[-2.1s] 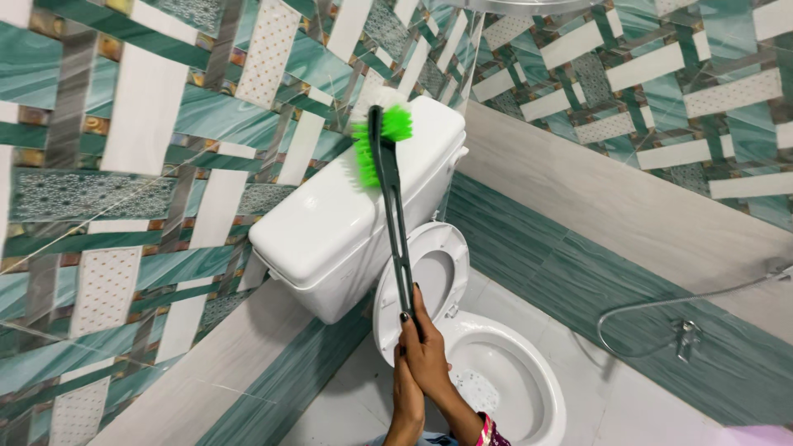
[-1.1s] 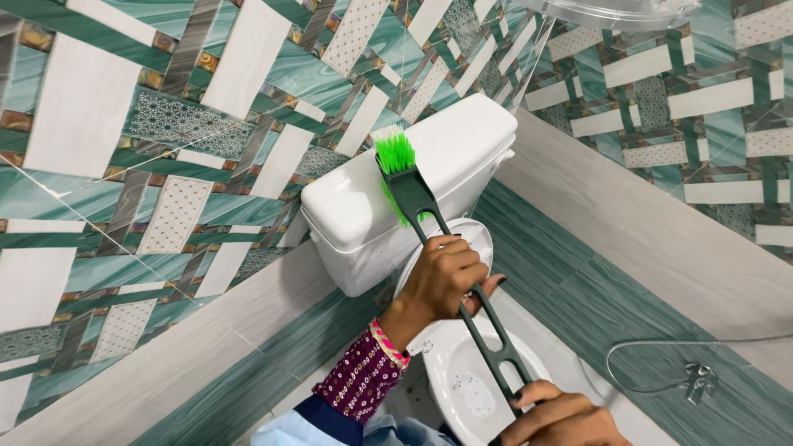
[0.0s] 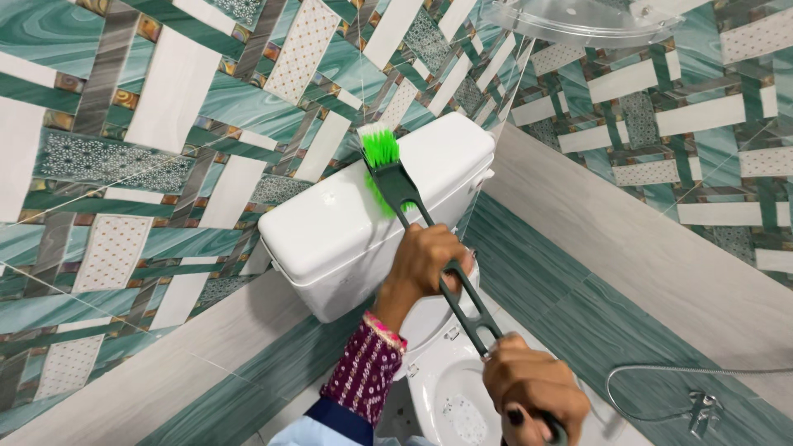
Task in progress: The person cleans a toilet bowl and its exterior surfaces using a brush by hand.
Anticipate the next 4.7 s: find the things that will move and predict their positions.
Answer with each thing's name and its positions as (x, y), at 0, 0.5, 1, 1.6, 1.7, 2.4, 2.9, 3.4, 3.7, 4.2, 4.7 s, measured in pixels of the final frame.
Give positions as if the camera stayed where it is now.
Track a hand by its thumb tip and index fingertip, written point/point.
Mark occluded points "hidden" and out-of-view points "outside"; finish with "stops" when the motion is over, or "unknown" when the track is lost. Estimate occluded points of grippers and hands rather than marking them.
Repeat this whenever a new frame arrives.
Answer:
toilet brush with green bristles and dark handle: (436, 248) (467, 226) (478, 205) (501, 196) (507, 212) (506, 234) (452, 265) (407, 298) (352, 304) (328, 326) (371, 283)
left hand: (466, 255)/(450, 267) (491, 237)/(475, 246) (498, 219)/(486, 225) (534, 233)/(510, 239) (545, 251)/(521, 257) (538, 272)/(520, 277) (513, 295)/(495, 306) (469, 338)/(452, 349) (422, 331)/(405, 348) (404, 359)/(388, 376) (433, 316)/(415, 331)
right hand: (512, 404)/(519, 411) (547, 370)/(548, 374) (528, 331)/(531, 339) (513, 281)/(521, 293) (536, 308)/(543, 321) (507, 344)/(519, 350) (536, 404)/(552, 399) (488, 370)/(502, 409) (469, 387)/(494, 419) outside (396, 445)/outside

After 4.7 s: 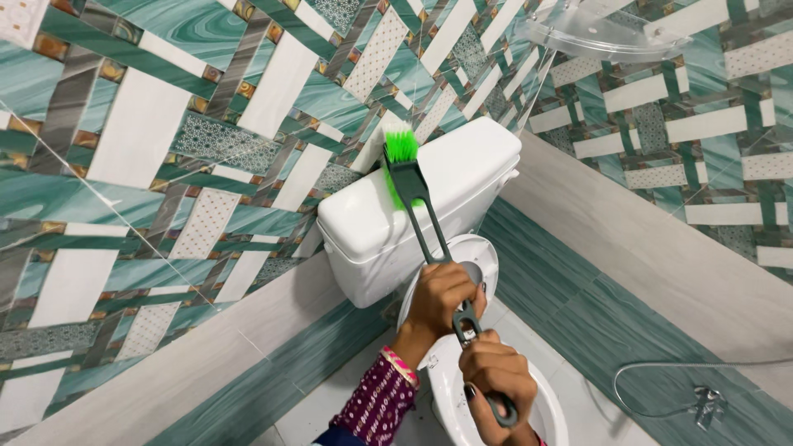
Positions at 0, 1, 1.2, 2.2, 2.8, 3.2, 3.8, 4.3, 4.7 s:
toilet brush with green bristles and dark handle: (439, 260) (510, 260) (513, 234) (539, 207) (583, 193) (591, 173) (612, 159) (618, 204) (619, 228)
left hand: (486, 296)/(469, 308) (546, 282)/(536, 300) (548, 260)/(538, 274) (577, 239)/(561, 252) (612, 221)/(597, 232) (617, 198)/(604, 211) (635, 189)/(625, 197) (634, 241)/(622, 247) (638, 276)/(619, 278)
right hand: (469, 393)/(485, 397) (597, 376)/(600, 377) (587, 353)/(593, 352) (595, 311)/(613, 320) (643, 285)/(656, 287) (675, 254)/(677, 259) (666, 239)/(675, 244) (663, 293)/(671, 299) (673, 326)/(681, 327)

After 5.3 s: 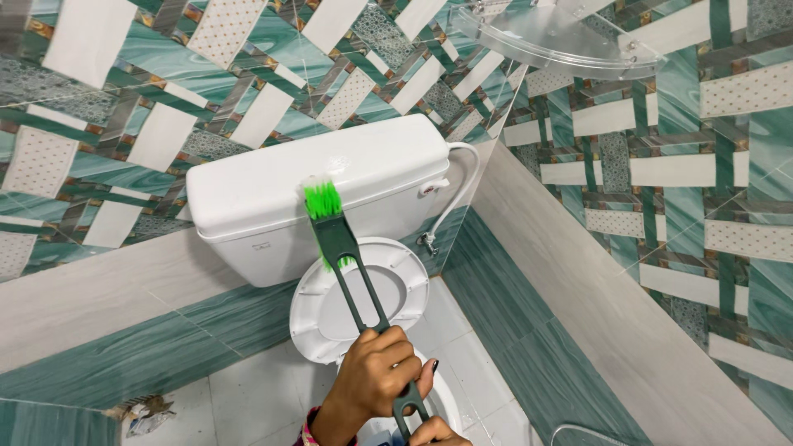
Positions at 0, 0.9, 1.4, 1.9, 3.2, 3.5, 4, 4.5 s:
toilet brush with green bristles and dark handle: (373, 326) (263, 355) (344, 331) (349, 329) (306, 374) (292, 376) (278, 352) (288, 342)
left hand: (429, 365)/(406, 378) (337, 368)/(316, 390) (408, 361)/(383, 377) (411, 364)/(390, 372) (357, 390)/(344, 410) (346, 374)/(333, 389) (338, 353)/(321, 369) (349, 343)/(332, 362)
right hand: (413, 443)/outside outside outside (430, 432)/(457, 437) outside outside (318, 445)/(336, 444) outside

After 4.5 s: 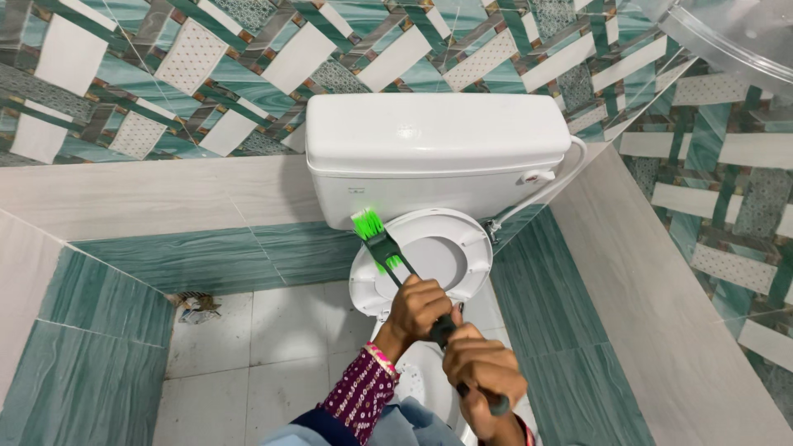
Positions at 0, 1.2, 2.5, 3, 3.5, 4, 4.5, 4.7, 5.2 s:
toilet brush with green bristles and dark handle: (413, 284) (512, 284) (531, 268) (551, 251) (585, 240) (581, 243) (523, 257) (518, 278) (483, 190)
left hand: (458, 303)/(439, 315) (552, 334)/(520, 337) (556, 301)/(534, 300) (576, 285)/(553, 285) (614, 285)/(589, 279) (610, 305)/(581, 290) (582, 311)/(545, 310) (610, 340)/(552, 331) (519, 250)/(493, 248)
right hand: (468, 399)/(468, 400) outside (561, 354)/(560, 364) (578, 319)/(575, 329) (621, 346)/(629, 358) (638, 369)/(635, 381) (607, 398)/(615, 415) (567, 397)/(572, 429) (485, 362)/(496, 336)

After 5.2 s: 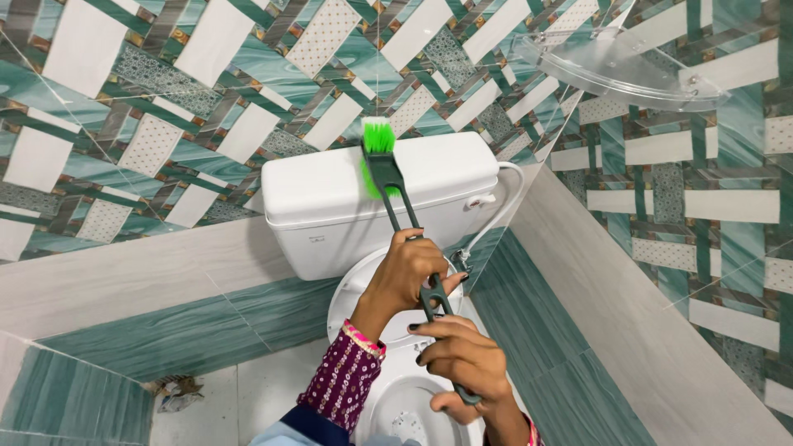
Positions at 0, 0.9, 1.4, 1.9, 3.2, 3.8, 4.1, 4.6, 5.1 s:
toilet brush with green bristles and dark handle: (409, 233) (423, 256) (420, 256) (438, 230) (459, 236) (444, 223) (307, 265) (417, 239) (301, 264)
left hand: (458, 279)/(435, 282) (462, 298)/(443, 307) (461, 300)/(440, 310) (472, 269)/(453, 276) (502, 282)/(481, 287) (481, 269)/(466, 271) (365, 290)/(347, 309) (455, 282)/(438, 289) (351, 290)/(333, 308)
right hand: (427, 402)/(440, 372) (442, 391)/(451, 395) (431, 395)/(450, 399) (438, 349)/(446, 355) (499, 376)/(497, 374) (465, 345)/(473, 348) (353, 399)/(372, 399) (409, 366)/(417, 367) (326, 404)/(346, 402)

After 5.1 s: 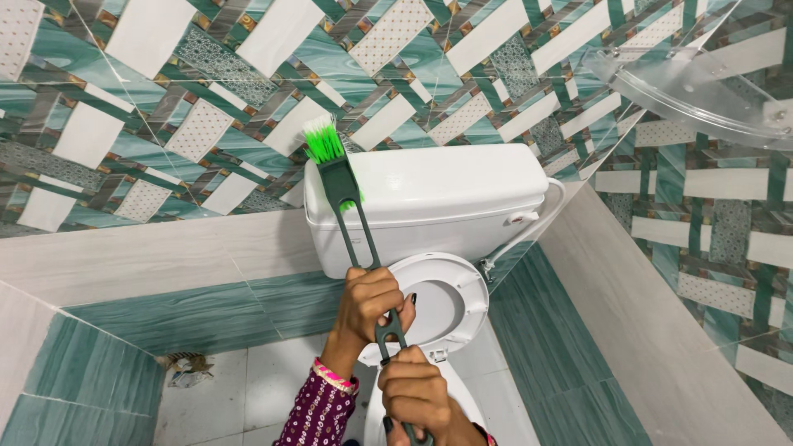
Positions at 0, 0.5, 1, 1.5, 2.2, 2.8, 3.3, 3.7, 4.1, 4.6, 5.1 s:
toilet brush with green bristles and dark handle: (367, 266) (502, 235) (379, 243) (491, 268) (419, 287) (467, 270) (477, 248) (562, 225) (450, 244) (508, 254) (465, 291)
left hand: (409, 298)/(390, 314) (532, 289)/(512, 288) (422, 285)/(402, 293) (516, 320)/(497, 323) (452, 328)/(437, 339) (494, 316)/(480, 321) (503, 292)/(487, 298) (574, 268)/(562, 265) (478, 283)/(461, 288) (528, 300)/(514, 298) (492, 332)/(479, 336)
right hand: (386, 415)/(404, 415) (519, 364)/(524, 366) (426, 396)/(432, 386) (487, 415)/(491, 415) outside/(453, 438) (499, 405)/(491, 412) (491, 390)/(504, 392) (564, 316)/(568, 322) (475, 384)/(483, 375) (502, 383)/(506, 375) (477, 445)/(486, 440)

